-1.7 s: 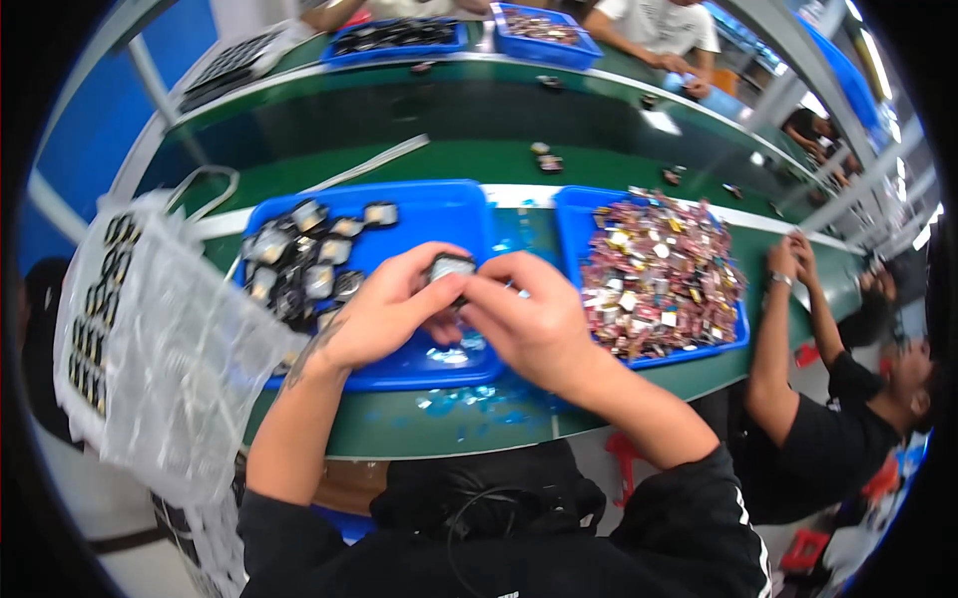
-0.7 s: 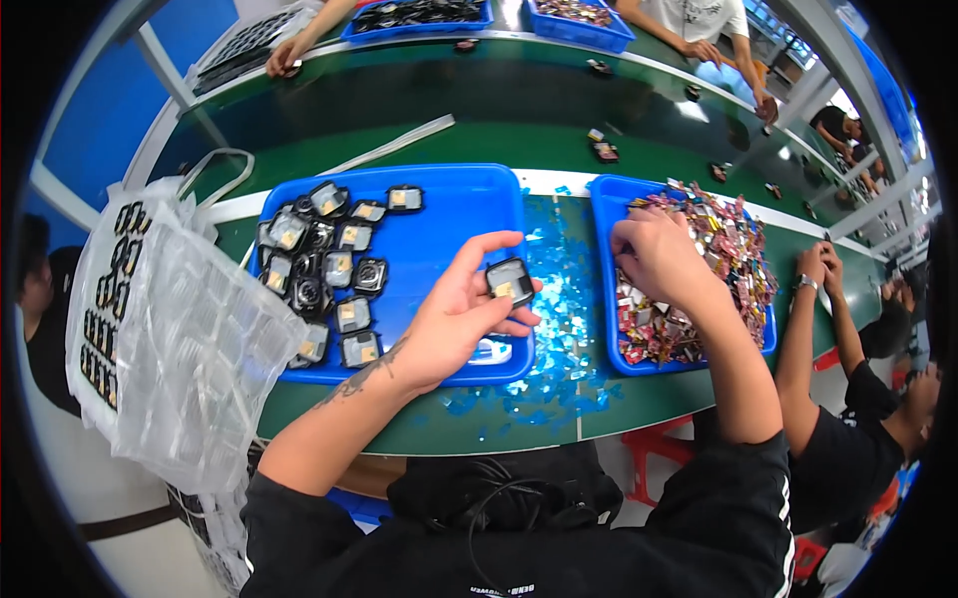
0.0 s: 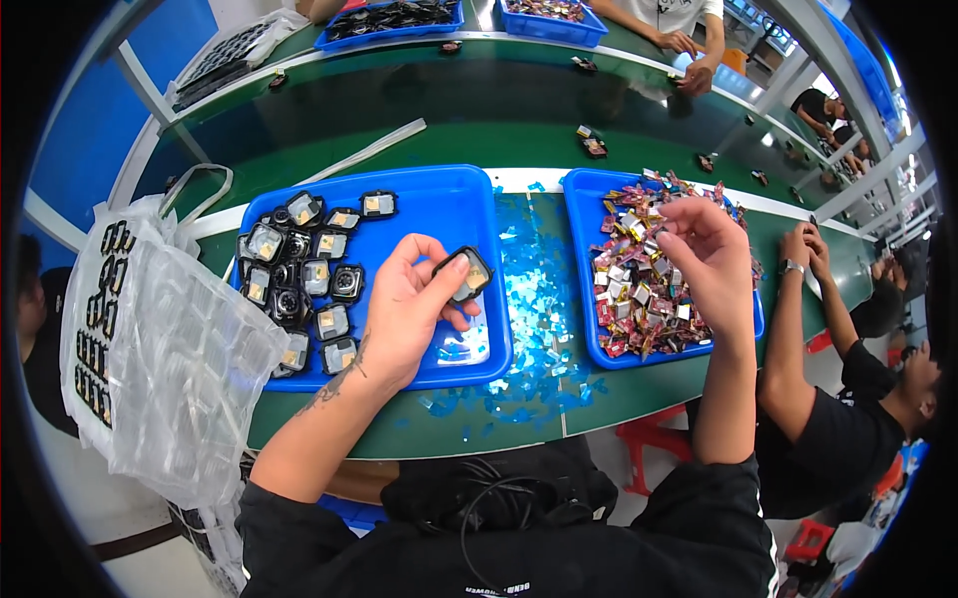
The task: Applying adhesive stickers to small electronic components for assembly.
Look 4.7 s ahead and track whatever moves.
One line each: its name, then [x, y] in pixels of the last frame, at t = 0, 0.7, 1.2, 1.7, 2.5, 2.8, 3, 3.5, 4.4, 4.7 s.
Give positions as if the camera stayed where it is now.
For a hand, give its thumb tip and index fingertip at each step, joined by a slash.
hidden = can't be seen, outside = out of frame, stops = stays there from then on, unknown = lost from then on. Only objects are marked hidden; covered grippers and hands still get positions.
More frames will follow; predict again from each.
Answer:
black watch case: [464, 274] [483, 288] [473, 285] [474, 276] [516, 276] [522, 279] [527, 280] [533, 286] [518, 276] [521, 301]
red circuit board with battery: [653, 229] [528, 312] [517, 292] [557, 305] [540, 308] [525, 311] [522, 310] [527, 320] [535, 315] [540, 328]
left hand: [466, 268]/[456, 257] [527, 331]/[523, 317] [521, 314]/[518, 304] [484, 284]/[490, 241] [503, 292]/[510, 262] [510, 308]/[515, 270] [518, 313]/[524, 276] [520, 322]/[523, 284] [496, 316]/[529, 292] [514, 332]/[528, 306]
right hand: [655, 239]/[661, 231] [541, 312]/[553, 300] [562, 316]/[554, 295] [593, 297]/[597, 284] [547, 309]/[548, 295] [534, 303]/[529, 285] [538, 303]/[542, 292] [539, 308]/[545, 300] [544, 326]/[551, 299] [554, 327]/[557, 312]

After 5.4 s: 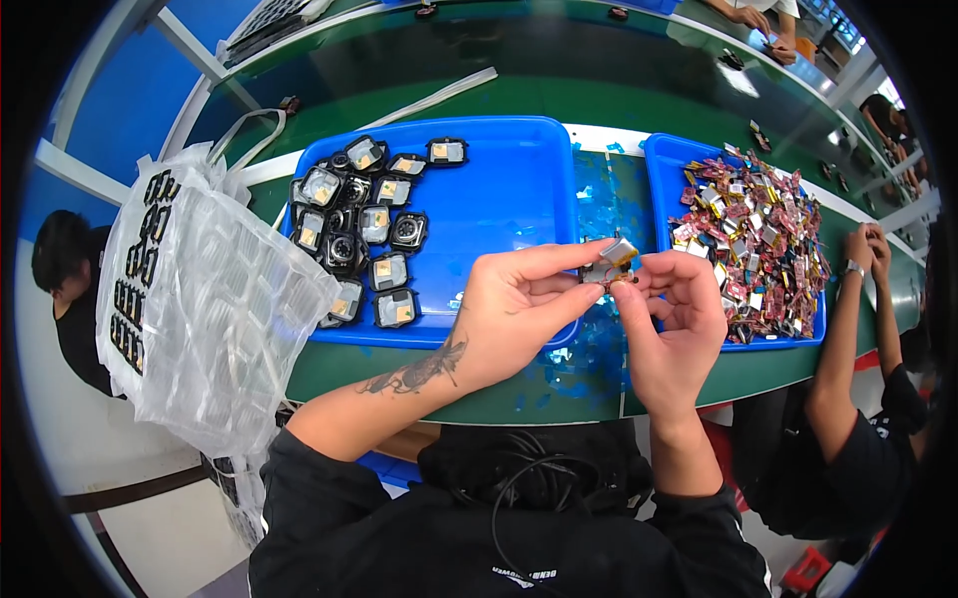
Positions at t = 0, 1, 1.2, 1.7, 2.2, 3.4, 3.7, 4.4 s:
black watch case: [603, 271] [510, 265] [579, 130] [650, 92] stops
black watch case: [374, 224] [374, 224] [395, 223] [459, 222] [541, 224] [556, 246] [561, 251] [566, 253]
red circuit board with battery: [621, 269] [531, 264] [579, 122] [648, 87] stops
left hand: [590, 299]/[601, 252] [587, 278]/[576, 202] [416, 210]/[407, 178] [423, 202]/[412, 191] [537, 215]/[544, 187] [592, 312]/[605, 293] [585, 305]/[588, 289] [592, 300]/[591, 285]
right hand: [617, 288]/[644, 264] [599, 273]/[623, 226] [611, 147]/[618, 108] [651, 91]/[661, 88] [695, 183]/[699, 182] [626, 278]/[603, 264] [619, 284]/[614, 280] [625, 283]/[621, 285]

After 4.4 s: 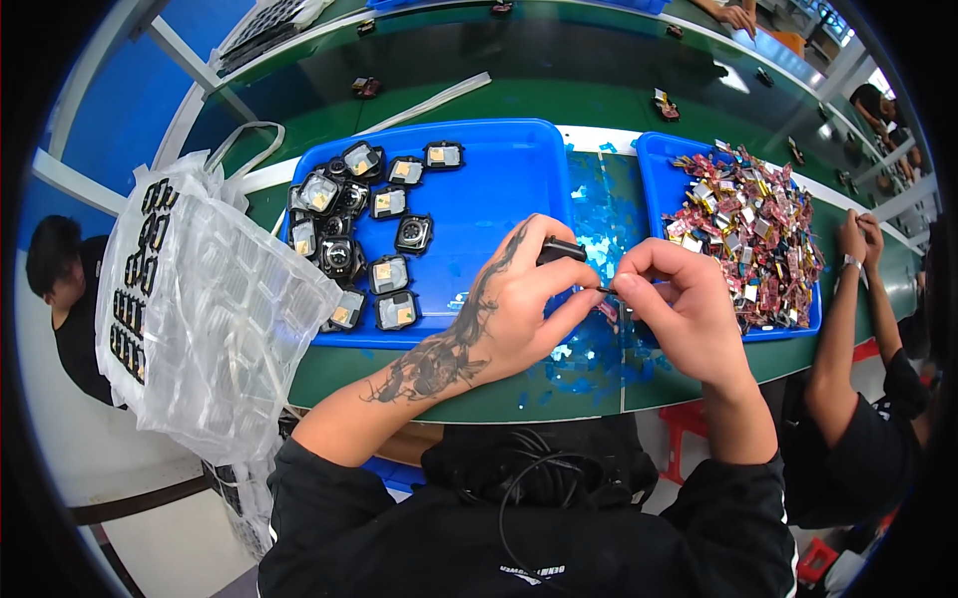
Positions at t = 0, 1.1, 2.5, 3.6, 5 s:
black watch case: [561, 251] [581, 253] [611, 242] [596, 291] [610, 97]
red circuit board with battery: [608, 306] [618, 304] [617, 285] [618, 313] [604, 96]
left hand: [588, 296]/[587, 282] [575, 282]/[590, 204] [577, 268]/[592, 219] [595, 327]/[605, 314] [423, 261]/[416, 209]
right hand: [620, 279]/[616, 281] [621, 274]/[615, 250] [621, 314]/[629, 286] [628, 325]/[640, 306] [605, 116]/[624, 94]

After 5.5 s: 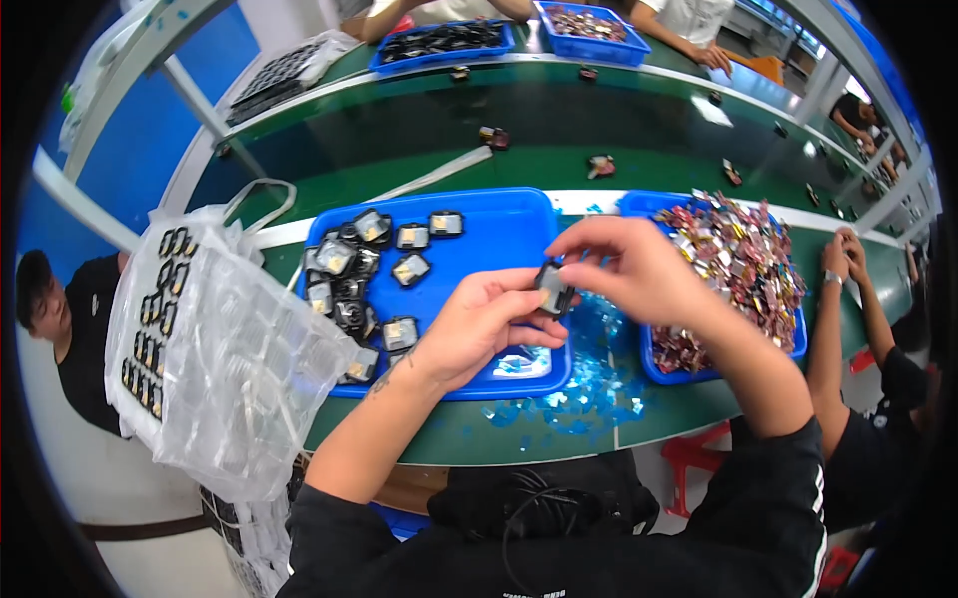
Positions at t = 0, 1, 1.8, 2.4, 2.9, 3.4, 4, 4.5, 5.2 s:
black watch case: [552, 290] [540, 298] [555, 313] [568, 333] [572, 302] [578, 304] [574, 293] [579, 330] [588, 337]
red circuit board with battery: hidden hidden [584, 333] [592, 346] [570, 338] [570, 347] [567, 340] [596, 353] [603, 348]
left hand: [541, 293]/[565, 288] [535, 289]/[543, 279] [588, 351]/[583, 338] [589, 365]/[600, 357] [568, 330]/[577, 276] [572, 335]/[585, 280] [555, 324]/[589, 293] [573, 357]/[589, 336] [599, 370]/[602, 358]
right hand: [566, 275]/[558, 259] [702, 202]/[699, 194] [601, 324]/[611, 314] [606, 346]/[595, 330] [587, 324]/[587, 308] [588, 324]/[594, 318] [577, 362]/[588, 348] [619, 357]/[620, 333] [607, 365]/[621, 348]

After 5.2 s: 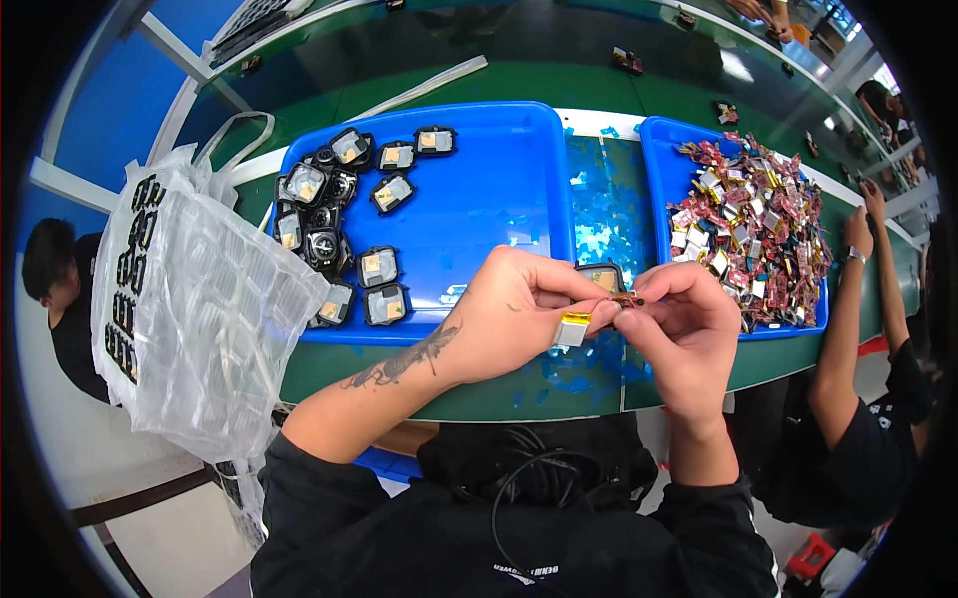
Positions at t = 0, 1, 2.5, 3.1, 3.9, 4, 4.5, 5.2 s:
black watch case: [600, 281] [605, 261] [625, 70] stops
black watch case: [392, 191] [392, 191] [506, 208] [506, 200] [540, 224] [532, 224] [538, 229] [558, 252]
red circuit board with battery: [621, 300] [613, 285] [621, 68] stops
red circuit board with battery: hidden hidden hidden [702, 156] [600, 262] [597, 261] [592, 261] [606, 291]
left hand: [610, 322]/[613, 307] [597, 301]/[610, 226] [503, 187]/[504, 172] [513, 197]/[512, 160] [590, 284]/[588, 260] [585, 278]/[581, 248] [583, 279]/[578, 264] [588, 300]/[594, 283]
right hand: [620, 317]/[638, 298] [627, 293]/[660, 264] [508, 225]/[506, 218] [709, 148]/[723, 139] [607, 275]/[613, 262] [601, 274]/[607, 262] [608, 277]/[612, 240] [612, 236]/[616, 241]

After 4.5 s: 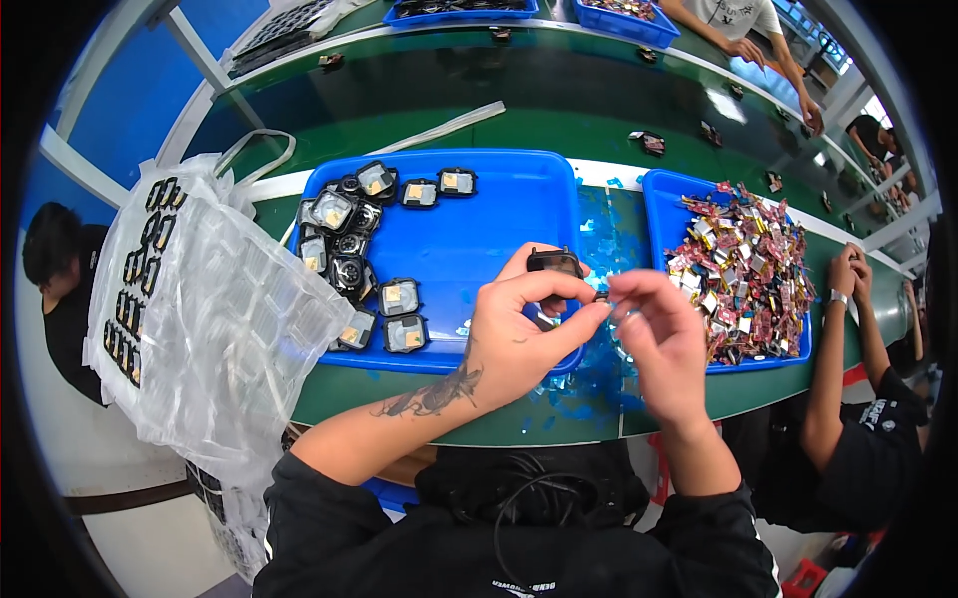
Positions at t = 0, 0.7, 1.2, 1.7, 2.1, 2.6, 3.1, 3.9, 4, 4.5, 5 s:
black watch case: [552, 268] [573, 289] [594, 275] [578, 281] [585, 303] [580, 273] [615, 293] [623, 297] [618, 298] [613, 294] [607, 311]
red circuit board with battery: [602, 298] [612, 324] [626, 311] [618, 321] [611, 334] [670, 353] [608, 323] [603, 331] [601, 330] [619, 339] [625, 339]
left hand: [593, 313]/[590, 300] [595, 332]/[602, 317] [607, 309]/[614, 286] [603, 322]/[606, 308] [588, 323]/[598, 314] [583, 306]/[600, 286] [592, 315]/[613, 262] [593, 325]/[616, 273] [590, 321]/[612, 269] [597, 330]/[624, 309] [604, 350]/[611, 337]
right hand: [615, 312]/[620, 279] [617, 275]/[620, 280] [632, 293]/[633, 282] [624, 305]/[620, 296] [622, 319]/[612, 303] [684, 349]/[675, 333] [620, 310]/[629, 299] [617, 308]/[647, 304] [610, 306]/[642, 300] [630, 339]/[635, 322] [635, 343]/[643, 331]

